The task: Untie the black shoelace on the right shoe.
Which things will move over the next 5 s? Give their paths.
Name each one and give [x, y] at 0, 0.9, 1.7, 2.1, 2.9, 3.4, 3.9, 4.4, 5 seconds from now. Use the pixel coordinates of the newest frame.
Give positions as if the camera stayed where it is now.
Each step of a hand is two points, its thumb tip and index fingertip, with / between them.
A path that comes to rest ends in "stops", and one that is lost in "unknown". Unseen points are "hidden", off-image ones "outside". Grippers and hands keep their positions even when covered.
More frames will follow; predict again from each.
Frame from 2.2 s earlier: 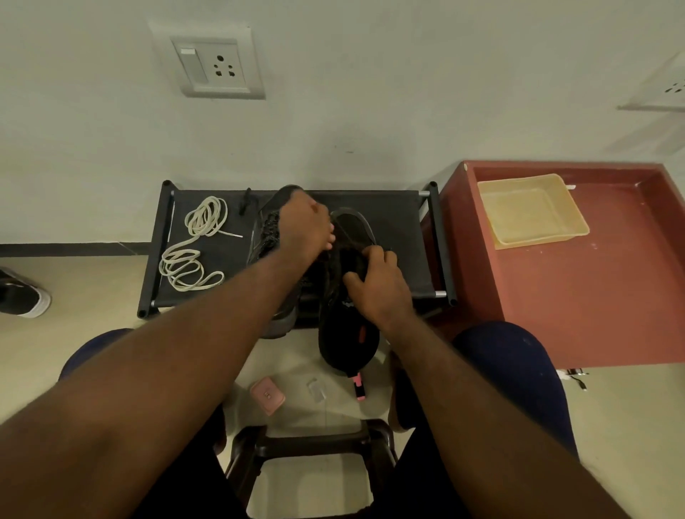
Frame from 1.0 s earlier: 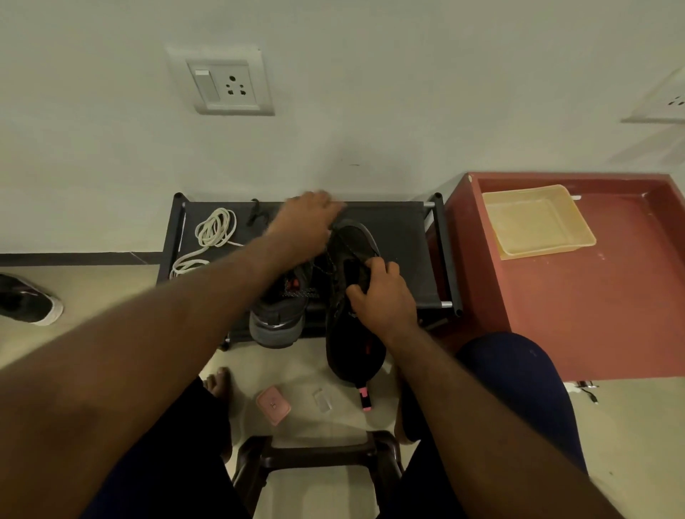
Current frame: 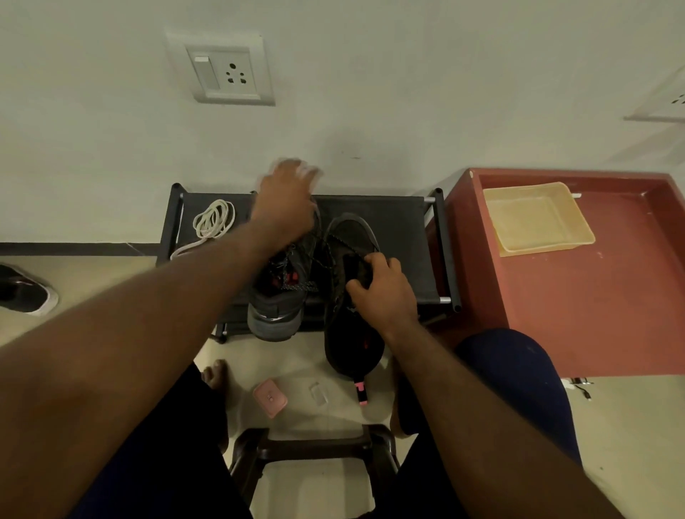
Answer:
black shoelace: [330, 244] [349, 264] [337, 257] [317, 204] [381, 213] [351, 245] [337, 244] [331, 252] [367, 201]
left hand: [310, 203]/[314, 170] [354, 249]/[357, 248] [322, 253]/[328, 249] [297, 159]/[302, 166] [358, 267]/[340, 270] [348, 273]/[340, 275] [343, 284]/[341, 280] [343, 291]/[342, 287] [343, 291]/[341, 292]
right hand: [351, 278]/[366, 259] [348, 279]/[364, 266] [351, 274]/[365, 259] [351, 272]/[365, 258] [400, 175]/[390, 178] [355, 251]/[353, 246] [339, 242]/[341, 242] [336, 245]/[343, 243] [369, 176]/[360, 177]

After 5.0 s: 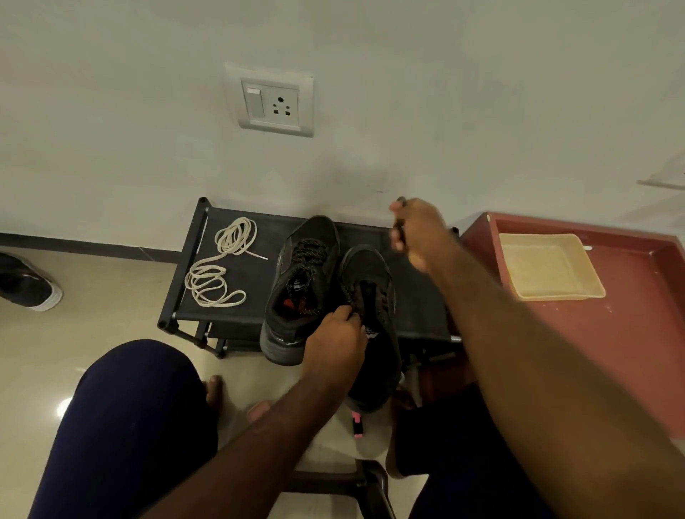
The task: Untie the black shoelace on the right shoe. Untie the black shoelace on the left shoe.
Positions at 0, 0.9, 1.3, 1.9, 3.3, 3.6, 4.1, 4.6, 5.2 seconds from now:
black shoelace: [392, 235] [412, 226] [401, 266] [397, 216] [407, 261] [463, 288] [468, 249] [456, 235] [471, 225]
left hand: [361, 322]/[357, 321] [357, 315]/[353, 314] [332, 277]/[342, 266] [360, 209]/[381, 205] [405, 218]/[421, 229] [432, 273]/[438, 284] [423, 281]/[431, 288] [428, 292]/[417, 295] [400, 312]/[396, 265]
right hand: [396, 212]/[388, 212] [420, 221]/[414, 222] [402, 270]/[414, 293] [432, 238]/[426, 260] [428, 278]/[412, 291] [505, 232]/[483, 234] [516, 208]/[489, 210] [486, 211]/[456, 211] [490, 205]/[474, 200]

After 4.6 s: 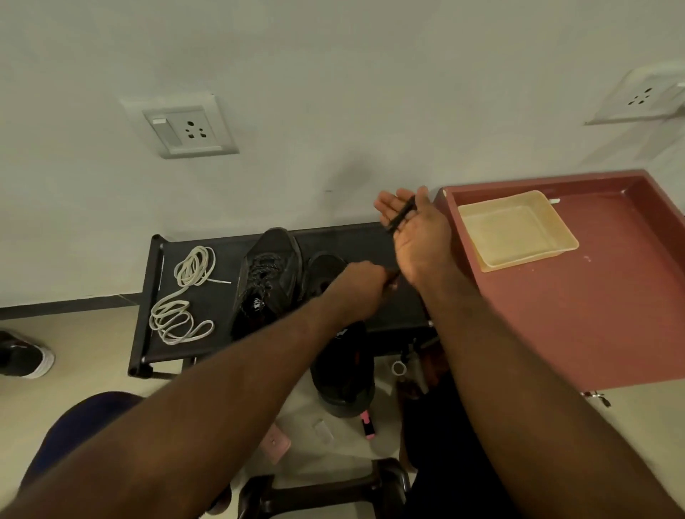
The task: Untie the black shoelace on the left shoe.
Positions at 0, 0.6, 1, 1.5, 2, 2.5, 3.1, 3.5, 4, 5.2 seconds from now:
black sneaker: [340, 338] [338, 341] [340, 336] [339, 333] [340, 338] [340, 338] [340, 338] [340, 338] [340, 338] [333, 288]
black shoelace: [400, 220] [413, 207] [453, 179] [412, 208] [388, 253] [388, 271] [402, 287] [395, 273] [381, 245] [378, 250]
left hand: [388, 283]/[380, 289] [368, 309]/[357, 262] [366, 304]/[340, 245] [365, 281]/[354, 248] [348, 219]/[365, 211] [386, 253]/[377, 278] [390, 244]/[393, 271] [376, 240]/[378, 262] [340, 273]/[346, 273] [240, 330]/[234, 317]
right hand: [422, 191]/[393, 197] [427, 184]/[408, 182] [438, 191]/[432, 190] [431, 169]/[404, 178] [370, 237]/[383, 270] [392, 230]/[377, 274] [387, 238]/[392, 277] [393, 249]/[389, 250] [383, 230]/[394, 227] [360, 290]/[358, 259]

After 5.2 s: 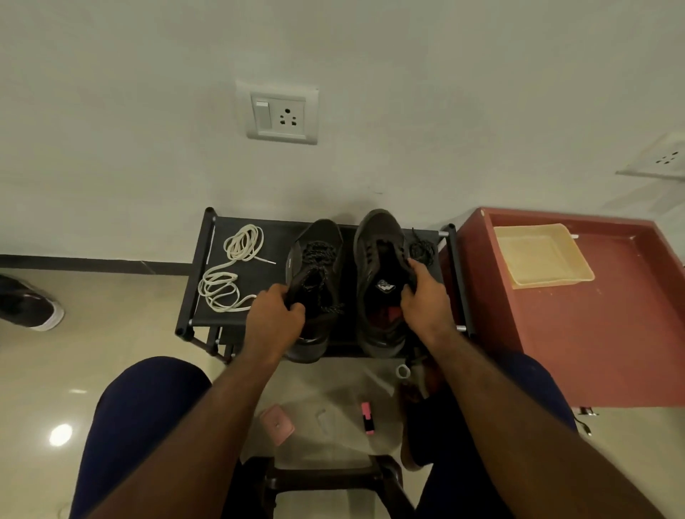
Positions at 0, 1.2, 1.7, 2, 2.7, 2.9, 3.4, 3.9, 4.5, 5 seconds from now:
black sneaker: [382, 281] [377, 264] stops
black sneaker: [312, 289] [328, 312] [322, 319] stops
black shoelace: [317, 259] [329, 288] [320, 292] [327, 290] [327, 290] [327, 290] [330, 291] [328, 293] stops
left hand: [296, 306]/[289, 294] [326, 309]/[321, 320] [259, 303]/[257, 300] [319, 341]/[298, 330] [314, 332]/[296, 322] [320, 319]/[305, 321] [326, 316]/[317, 283] [304, 302]/[313, 301] [309, 327]/[291, 312] [311, 333]/[301, 336]
right hand: [407, 287]/[407, 259] [339, 347]/[354, 330] [353, 329]/[358, 337] [344, 327]/[355, 339] [332, 331]/[345, 318] [341, 325]/[346, 321] [347, 333]/[351, 326] [352, 334]/[354, 329] [346, 328]/[338, 298] [350, 303]/[347, 313]

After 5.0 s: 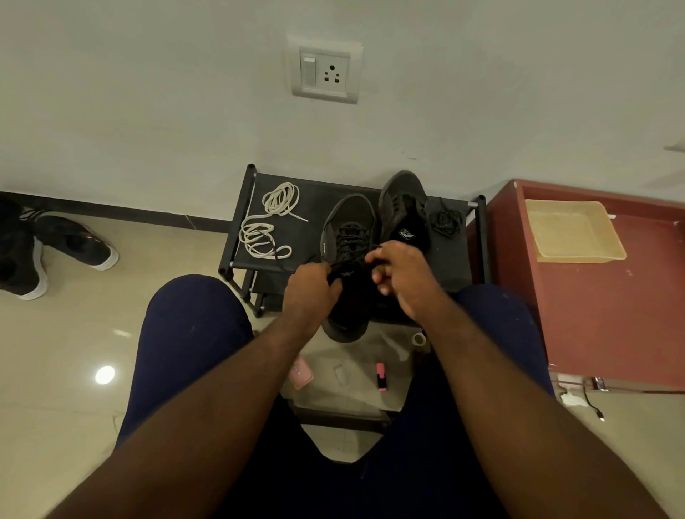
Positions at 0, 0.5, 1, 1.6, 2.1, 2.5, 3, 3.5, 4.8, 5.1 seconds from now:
left hand: [339, 278]/[329, 281] [342, 270]/[335, 271] [334, 273]/[331, 278] [340, 270]/[334, 263] [337, 265]/[333, 263] [340, 269]/[336, 262] [345, 273]/[340, 267] [345, 267]/[340, 264] [345, 269]/[338, 258] [345, 273]/[342, 250]
right hand: [377, 251]/[374, 259] [380, 274]/[387, 283] [353, 269]/[350, 259] [364, 260]/[367, 260] [370, 259]/[368, 259] [350, 273]/[354, 269] [369, 255]/[379, 272] [366, 259]/[361, 260] [373, 254]/[376, 265] [396, 235]/[404, 249]

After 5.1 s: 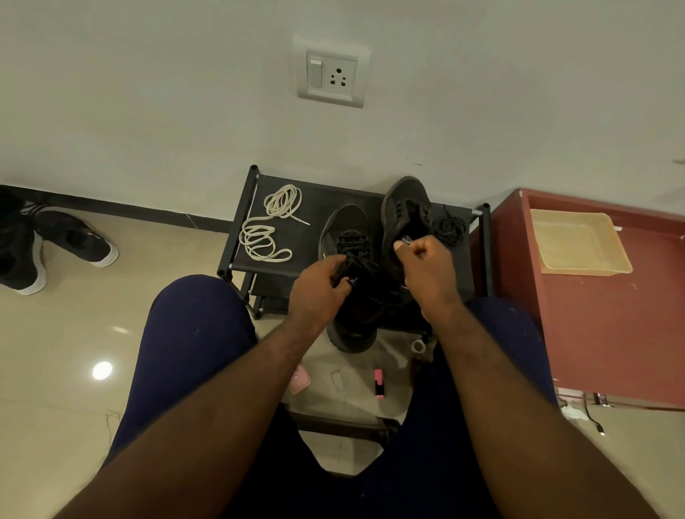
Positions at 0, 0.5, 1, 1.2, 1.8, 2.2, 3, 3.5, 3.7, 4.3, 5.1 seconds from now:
left hand: [345, 279]/[344, 256] [353, 274]/[349, 268] [339, 263]/[342, 261] [330, 259]/[330, 258] [322, 262]/[329, 261] [339, 268]/[341, 266] [355, 270]/[353, 268] [336, 265]/[327, 237] [362, 277]/[359, 264] [295, 237]/[301, 241] [332, 266]/[324, 279]
right hand: [398, 242]/[406, 257] [373, 284]/[381, 292] [365, 275]/[373, 276] [373, 278]/[381, 283] [373, 279]/[379, 282] [371, 279]/[379, 282] [368, 285]/[377, 289] [369, 280]/[378, 284] [367, 282]/[378, 285] [375, 276]/[380, 274] [379, 272]/[385, 289]

